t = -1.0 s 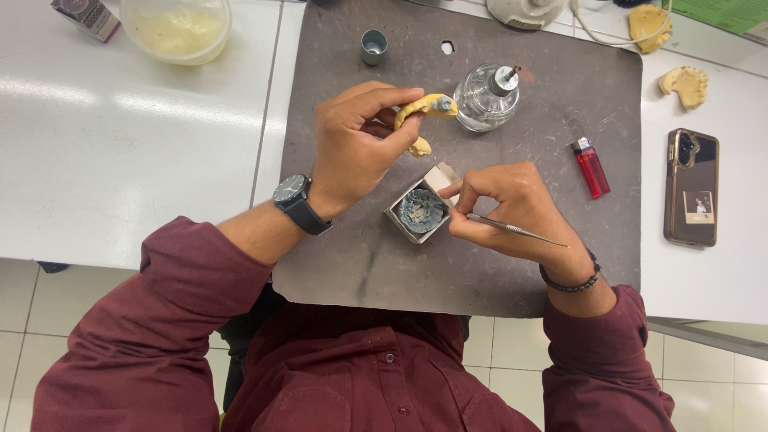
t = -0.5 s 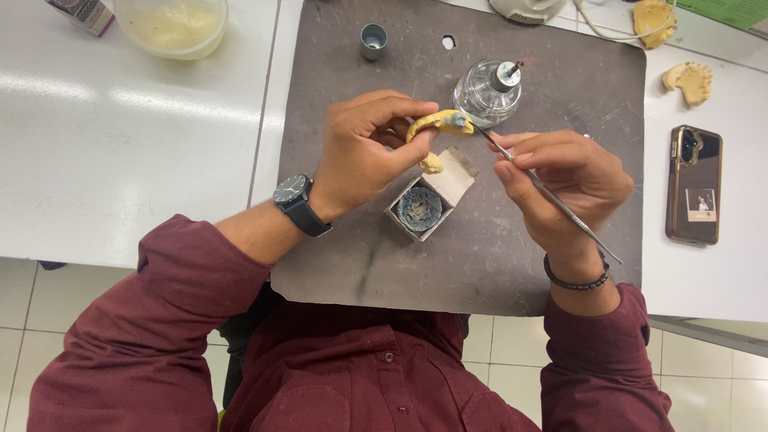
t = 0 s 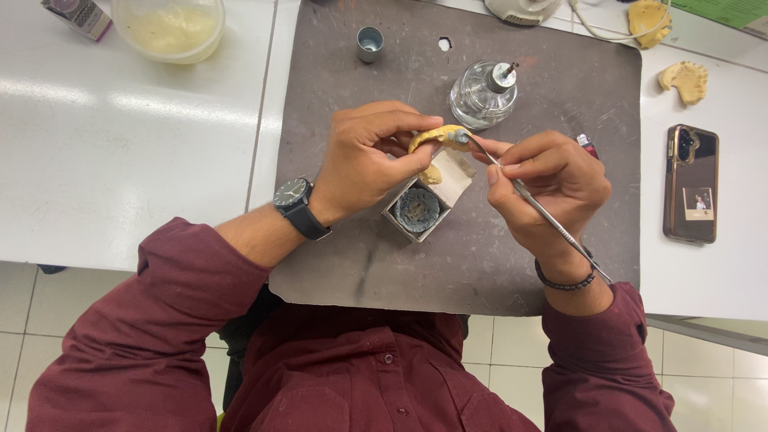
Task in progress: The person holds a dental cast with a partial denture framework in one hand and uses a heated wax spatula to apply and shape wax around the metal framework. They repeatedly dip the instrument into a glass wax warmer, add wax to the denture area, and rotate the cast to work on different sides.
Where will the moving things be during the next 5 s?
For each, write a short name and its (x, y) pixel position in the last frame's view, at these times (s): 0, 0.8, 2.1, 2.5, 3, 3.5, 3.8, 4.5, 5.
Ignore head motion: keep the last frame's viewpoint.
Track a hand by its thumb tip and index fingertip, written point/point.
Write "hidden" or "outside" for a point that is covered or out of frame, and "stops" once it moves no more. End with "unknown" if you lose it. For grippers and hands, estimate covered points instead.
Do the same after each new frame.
metal wax spatula: (538, 206) (538, 209) (541, 212) (538, 211) (539, 210) (543, 208) (564, 151) (562, 137) (558, 132)
left hand: (435, 148)/(441, 121) (432, 149)/(440, 123) (431, 149)/(441, 122) (431, 150)/(441, 123) (431, 149)/(441, 122) (432, 149)/(440, 122) (432, 147)/(435, 123) (426, 137)/(423, 120) (427, 140)/(436, 104)
right hand: (491, 165)/(509, 171) (487, 164)/(504, 173) (491, 165)/(509, 176) (487, 166)/(504, 176) (488, 165)/(506, 174) (499, 161)/(517, 167) (528, 111)/(542, 117) (534, 101)/(547, 102) (532, 98)/(545, 97)

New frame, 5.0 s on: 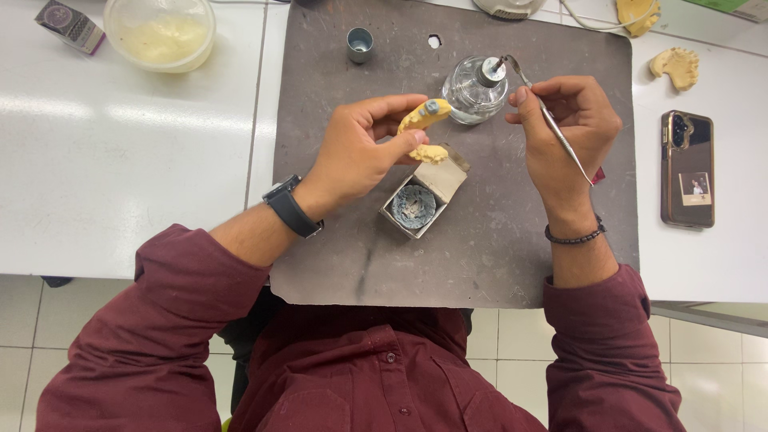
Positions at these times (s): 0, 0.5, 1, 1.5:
yellow dental cast with blue wax: (421, 121) (396, 63) (391, 66) (448, 140)
metal wax spatula: (551, 121) (494, 208) (490, 218) (532, 185)
left hand: (419, 134)/(428, 98) (388, 79)/(385, 40) (403, 94)/(380, 35) (446, 171)/(451, 96)
right hand: (523, 88)/(536, 86) (451, 207)/(468, 207) (444, 207)/(460, 207) (489, 156)/(508, 148)

